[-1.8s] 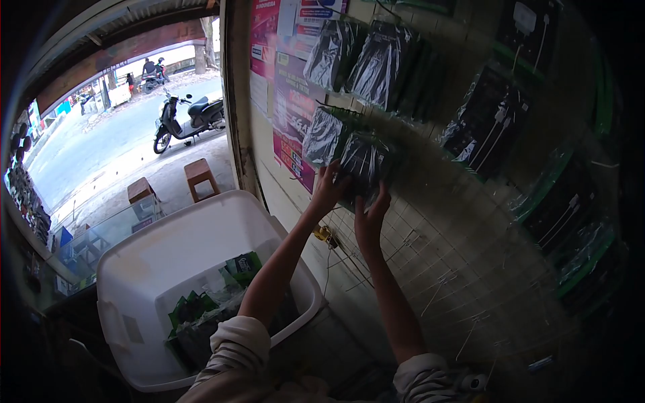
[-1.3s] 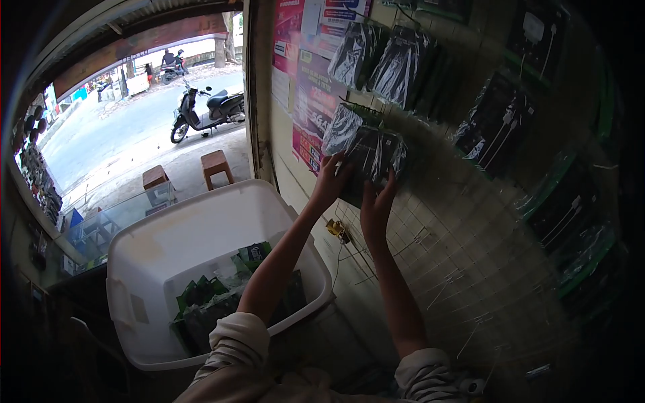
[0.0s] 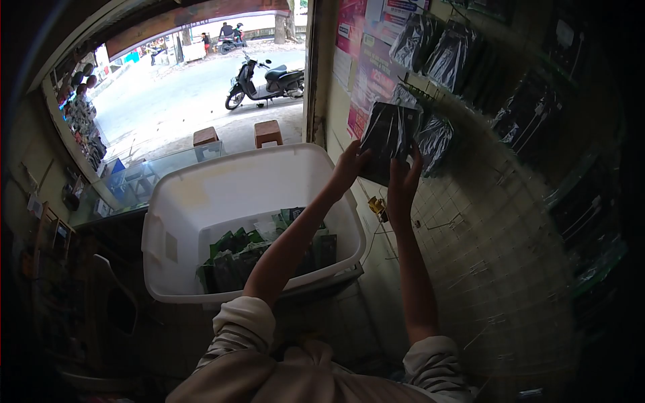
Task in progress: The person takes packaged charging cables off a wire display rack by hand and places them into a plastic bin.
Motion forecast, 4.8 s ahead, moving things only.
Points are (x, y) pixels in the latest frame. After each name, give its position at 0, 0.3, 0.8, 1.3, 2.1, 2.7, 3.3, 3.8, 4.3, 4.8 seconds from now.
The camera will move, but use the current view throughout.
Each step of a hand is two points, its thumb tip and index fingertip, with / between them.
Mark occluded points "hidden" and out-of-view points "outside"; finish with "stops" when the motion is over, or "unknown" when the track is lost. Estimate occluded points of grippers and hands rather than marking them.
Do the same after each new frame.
black cable pack in clear wrap: (388, 143) (326, 199) (269, 241) (280, 259) hidden hidden hidden hidden hidden hidden
black cable pack in clear wrap: (433, 144) (433, 144) (433, 144) (433, 144) (433, 143) (425, 142) (385, 139) (280, 187) (277, 230) (268, 224)
left hand: (368, 151)/(366, 144) (312, 209)/(310, 195) (264, 247)/(246, 231) (272, 263)/(260, 246) (421, 156)/(413, 133) (409, 143)/(407, 140) (360, 142)/(363, 136) (266, 191)/(261, 188) (272, 241)/(262, 232) (336, 165)/(335, 151)
right hand: (395, 158)/(413, 141) (346, 184)/(380, 165) (278, 234)/(286, 221) (289, 256)/(296, 241) (421, 167)/(446, 161) (423, 152)/(440, 147) (383, 150)/(404, 142) (286, 184)/(288, 185) (285, 232)/(285, 229) (353, 169)/(349, 162)

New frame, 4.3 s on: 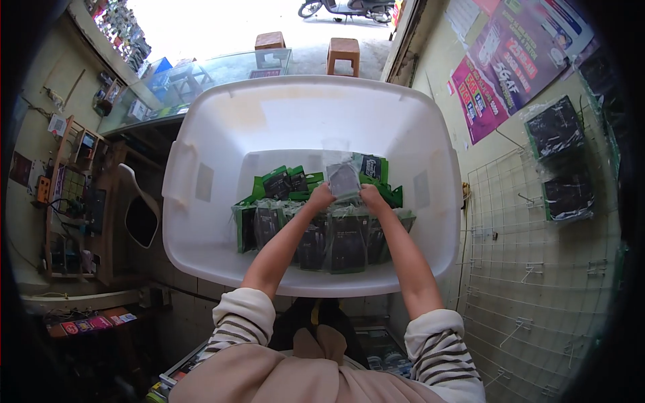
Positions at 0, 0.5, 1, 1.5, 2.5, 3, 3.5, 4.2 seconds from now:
black cable pack in clear wrap: (344, 180) (334, 168) (334, 168) (334, 168) (334, 168) (334, 168) hidden hidden
black cable pack in clear wrap: (568, 195) (568, 195) (568, 192) (568, 194) (421, 154) (353, 176) (348, 181) (348, 181)
left hand: (338, 201)/(327, 182) (484, 170)/(487, 148) (554, 197)/(559, 168) (561, 193)/(556, 178) (406, 167)/(396, 143) (342, 187)/(334, 170) (482, 173)/(481, 151) (554, 198)/(557, 172)
right hand: (356, 192)/(356, 185) (502, 190)/(501, 176) (560, 213)/(575, 220) (568, 213)/(578, 216) (439, 169)/(452, 158) (363, 181)/(368, 176) (510, 197)/(515, 183) (559, 214)/(573, 219)

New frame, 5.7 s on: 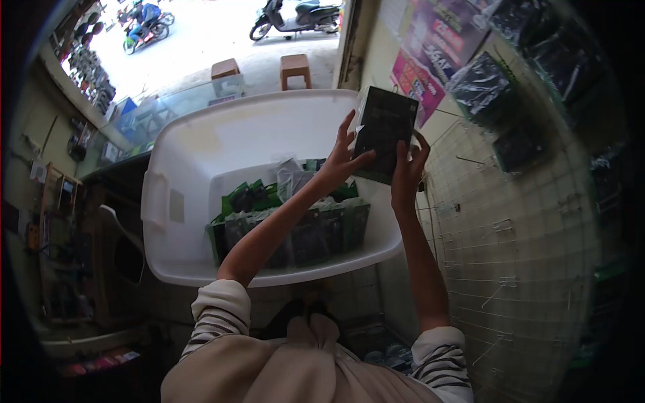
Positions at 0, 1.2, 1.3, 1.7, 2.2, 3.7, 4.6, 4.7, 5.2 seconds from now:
black cable pack in clear wrap: (384, 135) (311, 181) (311, 181) (311, 181) (311, 181) hidden hidden hidden hidden
black cable pack in clear wrap: (519, 147) (519, 147) (519, 147) (520, 147) (521, 151) (308, 185) hidden hidden hidden
left hand: (373, 151)/(351, 112) (478, 132)/(477, 112) (497, 143)/(501, 125) (507, 155)/(506, 129) (505, 149)/(498, 135) (304, 194)/(292, 183) (463, 88)/(450, 59) (466, 91)/(451, 67) (468, 88)/(461, 75)
right hand: (404, 141)/(415, 133) (523, 190)/(526, 182) (523, 185)/(533, 179) (511, 169)/(528, 166) (521, 161)/(532, 164) (321, 189)/(328, 185) (473, 119)/(495, 114) (469, 118)/(492, 113) (474, 110)/(499, 103)

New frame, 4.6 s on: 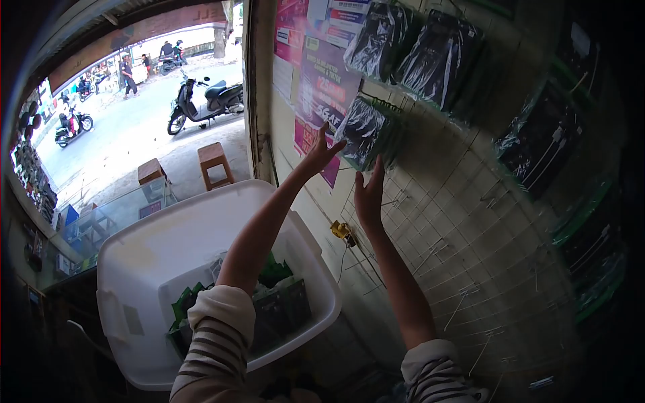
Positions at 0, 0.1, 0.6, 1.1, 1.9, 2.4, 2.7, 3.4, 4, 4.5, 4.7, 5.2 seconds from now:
black cable pack in clear wrap: (361, 131) (362, 132) (359, 132) (291, 147) (234, 282) (228, 262) (228, 262) (228, 262) hidden hidden hidden hidden
black cable pack in clear wrap: hidden hidden hidden (369, 133) (369, 133) (369, 133) (369, 133) (364, 136) (311, 132) (236, 262) (233, 272) (224, 258)
left hand: (345, 143)/(327, 119) (348, 144)/(331, 126) (346, 143)/(339, 132) (284, 166)/(275, 147) (236, 297)/(222, 287) (307, 206)/(286, 177) (348, 144)/(329, 121) (349, 141)/(344, 130) (303, 152)/(288, 129) (230, 267)/(211, 254) (236, 286)/(215, 271) (280, 224)/(256, 196)
right hand: (358, 172)/(381, 155) (355, 172)/(379, 155) (356, 162)/(379, 144) (300, 176)/(326, 158) (246, 287)/(255, 278) (347, 193)/(349, 176) (376, 167)/(394, 152) (362, 151)/(374, 146) (327, 155)/(334, 144) (253, 257)/(259, 256) (251, 281)/(255, 276) (305, 218)/(302, 206)

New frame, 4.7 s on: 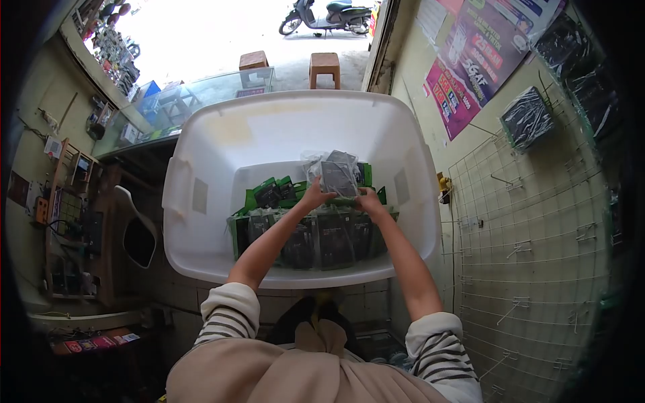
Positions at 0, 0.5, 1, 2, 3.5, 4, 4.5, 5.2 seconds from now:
black cable pack in clear wrap: (340, 178) (344, 161) (344, 161) (344, 161) hidden hidden hidden hidden
black cable pack in clear wrap: (526, 118) (526, 118) (526, 118) (515, 97) hidden hidden hidden hidden
black cable pack in clear wrap: hidden hidden hidden (539, 124) (539, 124) (539, 124) (536, 126) (522, 95)
left hand: (336, 193)/(317, 171) (429, 152)/(415, 114) (505, 118)/(503, 88) (504, 104)/(495, 90) (500, 134)/(498, 109) (517, 121)/(514, 95) (522, 118)/(514, 112) (499, 89)/(499, 89)
right hand: (353, 195)/(357, 191) (458, 158)/(459, 145) (515, 144)/(535, 143) (519, 122)/(536, 120) (526, 168)/(529, 160) (522, 148)/(535, 146) (526, 131)/(533, 135) (516, 109)/(525, 109)

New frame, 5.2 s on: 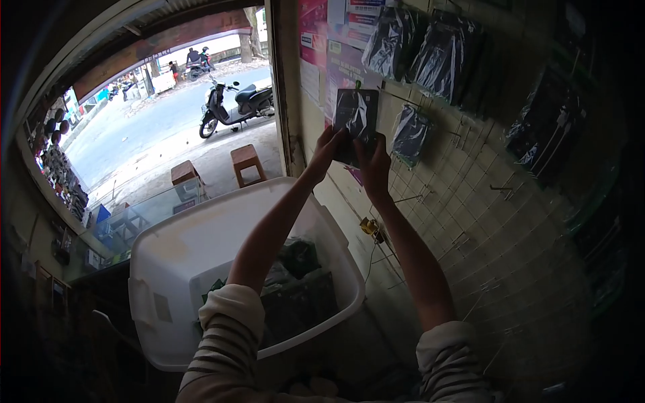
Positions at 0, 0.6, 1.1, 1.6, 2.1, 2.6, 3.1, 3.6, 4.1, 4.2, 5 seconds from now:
black cable pack in clear wrap: (355, 125) (297, 229) (296, 253) hidden hidden hidden hidden hidden hidden hidden hidden
black cable pack in clear wrap: (410, 134) (410, 134) (410, 134) (410, 134) (409, 136) (395, 132) (377, 129) (368, 123) (304, 191) (291, 222) (274, 274)
left hand: (342, 130)/(347, 129) (290, 231)/(291, 229) (303, 265)/(294, 255) (383, 152)/(371, 132) (400, 146)/(386, 126) (387, 146)/(377, 124) (371, 148)/(363, 128) (362, 141)/(351, 120) (305, 186)/(281, 159) (290, 224)/(268, 199) (288, 290)/(272, 276)
right hand: (358, 140)/(371, 132) (302, 239)/(318, 226) (303, 264)/(311, 252) (406, 167)/(423, 154) (409, 152)/(425, 144) (395, 142)/(408, 136) (382, 135)/(397, 127) (374, 128)/(397, 118) (322, 187)/(335, 172) (308, 217)/(316, 206) (302, 300)/(304, 288)

